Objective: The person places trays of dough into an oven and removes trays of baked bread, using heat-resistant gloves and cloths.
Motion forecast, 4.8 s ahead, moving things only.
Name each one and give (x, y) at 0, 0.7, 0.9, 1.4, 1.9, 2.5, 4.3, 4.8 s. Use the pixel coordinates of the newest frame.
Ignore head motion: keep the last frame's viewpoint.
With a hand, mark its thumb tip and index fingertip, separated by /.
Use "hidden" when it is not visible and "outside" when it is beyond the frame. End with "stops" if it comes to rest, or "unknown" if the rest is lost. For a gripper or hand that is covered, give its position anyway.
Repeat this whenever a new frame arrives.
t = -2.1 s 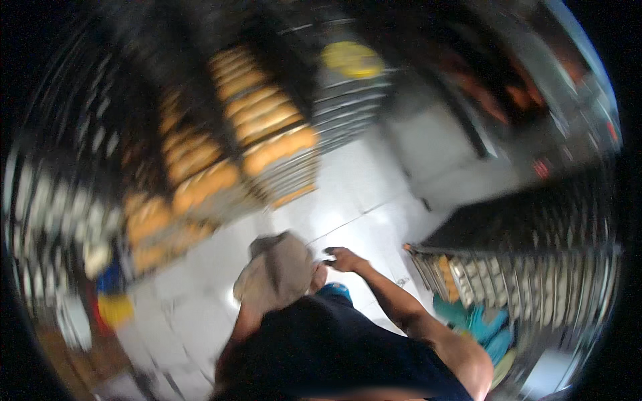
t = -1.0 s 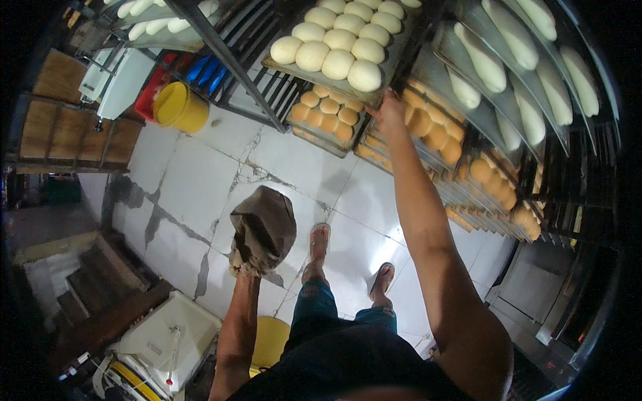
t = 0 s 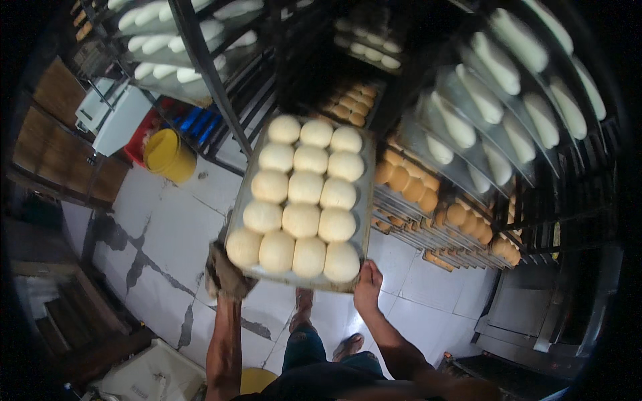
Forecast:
metal tray of round dough buns: (304, 198) (505, 361) (533, 361) (566, 324) (572, 307) (590, 298) (587, 295) (584, 292)
brown cloth mitt: (229, 273) outside (481, 384) (541, 310) (559, 292) (576, 278) stops
left hand: (215, 238)/(241, 227) outside/(455, 380) (486, 383)/(495, 363) (539, 322)/(548, 301) (557, 302)/(564, 285) (573, 288)/(579, 273) (575, 283)/(579, 273) (576, 285)/(578, 278)
right hand: (366, 264)/(359, 272) (468, 376)/(459, 380) (486, 384)/(479, 384) (528, 358)/(526, 356) (538, 338)/(538, 334) (576, 341)/(578, 343) unknown

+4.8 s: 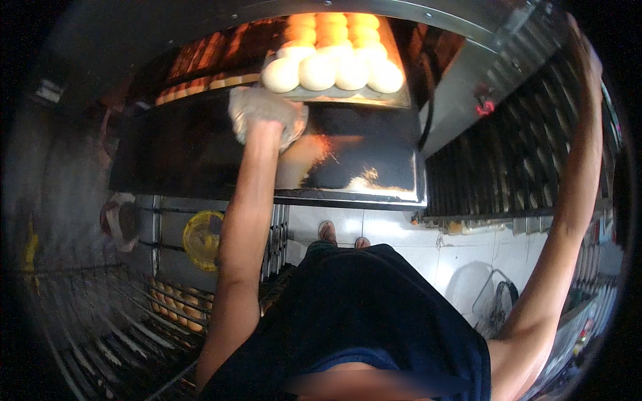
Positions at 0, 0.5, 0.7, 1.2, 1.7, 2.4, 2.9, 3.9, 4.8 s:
metal tray of round dough buns: (333, 56) (314, 45) (327, 30) (392, 72) stops
brown cloth mitt: (267, 115) (267, 89) (278, 72) (268, 95) (337, 328) outside (384, 383) (207, 318) hidden
left hand: (303, 85)/(276, 81) (304, 62)/(289, 67) (306, 55)/(294, 62) (292, 86)/(284, 94) (335, 331)/(320, 325) (404, 399)/outside (383, 390)/(373, 386) (367, 379)/(359, 371) outside

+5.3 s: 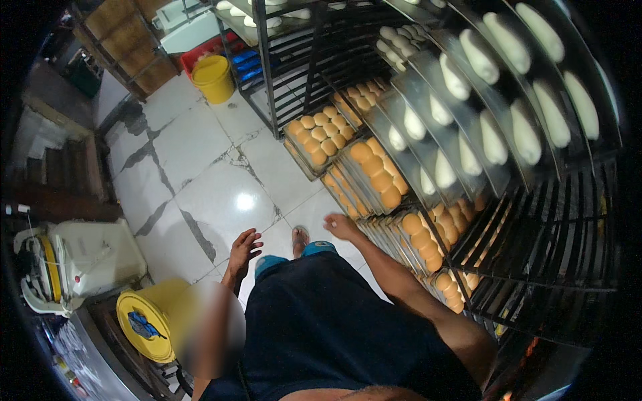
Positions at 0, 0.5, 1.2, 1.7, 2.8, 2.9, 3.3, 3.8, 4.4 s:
metal tray of round dough buns: (403, 39) (403, 39) (401, 36) (385, 44) (326, 58) (317, 65) (277, 73) (186, 172) (320, 368)
metal tray of round dough buns: (394, 57) (394, 57) (394, 57) (394, 57) hidden hidden hidden (225, 126) (325, 253)
left hand: (252, 234)/(255, 230) (213, 188)/(217, 192) (215, 175)/(217, 178) (236, 134)/(240, 138) (283, 80)/(294, 83) (273, 84)/(285, 88) (237, 98)/(252, 103) (160, 156)/(176, 160) (236, 246)/(254, 250)
right hand: (323, 225)/(326, 222) (347, 72)/(341, 75) (410, 65)/(408, 65) (385, 73)/(393, 71) (303, 109)/(312, 106) (287, 114)/(296, 113) (247, 137)/(262, 132) (176, 269)/(197, 255) outside

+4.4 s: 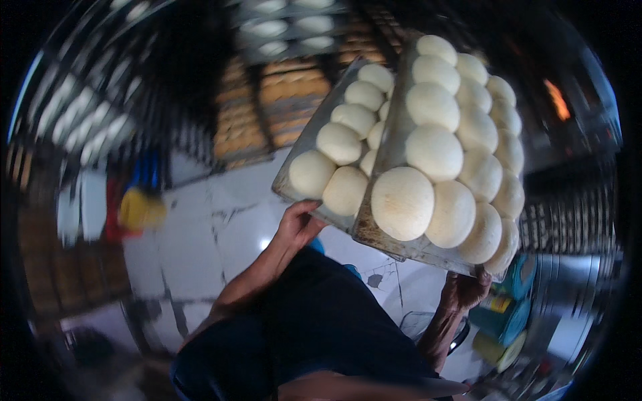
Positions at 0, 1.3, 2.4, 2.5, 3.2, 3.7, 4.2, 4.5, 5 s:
metal tray of round dough buns: (451, 155) (536, 62) (523, 52) stops
metal tray of round dough buns: (351, 145) (492, 78) (475, 42) (475, 42) (477, 40) (479, 36) (493, 29) (494, 26) (492, 21)
left hand: (313, 203)/(324, 192) (492, 67)/(492, 67) (480, 41)/(476, 39) (480, 40)/(476, 39) (479, 38)/(473, 37) (477, 34)/(472, 34) (489, 25)/(487, 24) (485, 15)/(485, 15) (488, 19)/(487, 19)
right hand: (481, 278)/(484, 248) (544, 95)/(544, 93) (522, 62)/(520, 60) (522, 62)/(520, 60) (517, 57)/(518, 58) (516, 55)/(516, 55) (516, 51)/(514, 53) (512, 45)/(510, 44) (505, 37)/(502, 35)

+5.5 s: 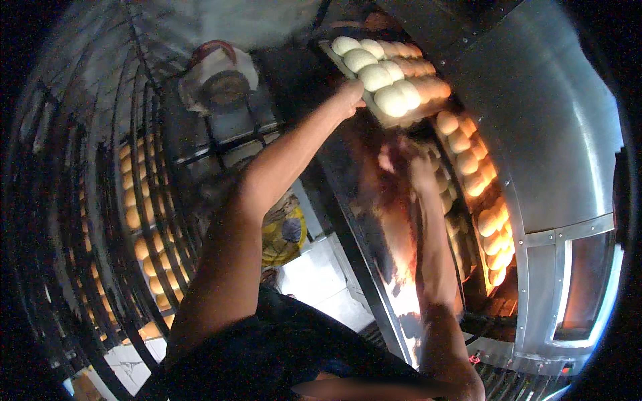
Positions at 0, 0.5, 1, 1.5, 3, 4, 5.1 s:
metal tray of round dough buns: (386, 78) (413, 72) (434, 100) stops
brown cloth mitt: (256, 175) (256, 175) (256, 175) (237, 189) (317, 355) (331, 367) (300, 340)
left hand: (370, 81)/(372, 79) (423, 76)/(422, 72) (406, 132)/(400, 109) (255, 226)/(246, 210) (308, 353)/(315, 351) (301, 378)/(306, 373) (315, 321)/(321, 306)
right hand: (401, 149)/(393, 145) (427, 286)/(424, 272) (360, 342)/(358, 313) (307, 363)/(306, 348) (311, 376)/(315, 370) (356, 379)/(343, 373) (322, 380)/(320, 374)

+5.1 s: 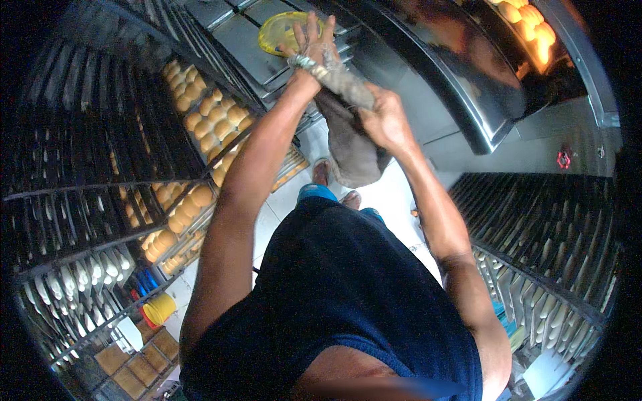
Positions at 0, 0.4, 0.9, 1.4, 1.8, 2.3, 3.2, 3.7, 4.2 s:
round yellow pot holder: (289, 33) (289, 33) (289, 33) (285, 26) (270, 40) (399, 76) (570, 179) (549, 112) (539, 92)
brown cloth mitt: (348, 125) (345, 138) (309, 133) (280, 106) (272, 92) (358, 109) (392, 46) outside outside
left hand: (342, 55)/(338, 27) (331, 94)/(349, 98) (277, 119)/(297, 114) (261, 91)/(282, 89) (262, 73)/(285, 69) (354, 107)/(364, 98) (368, 17)/(392, 23) outside outside
right hand: (363, 104)/(359, 97) (342, 108)/(346, 98) (296, 49)/(303, 38) (286, 44)/(285, 35) (289, 51)/(291, 49) (397, 89)/(389, 84) (560, 196)/(571, 179) (542, 127)/(566, 139) (532, 105)/(556, 115)

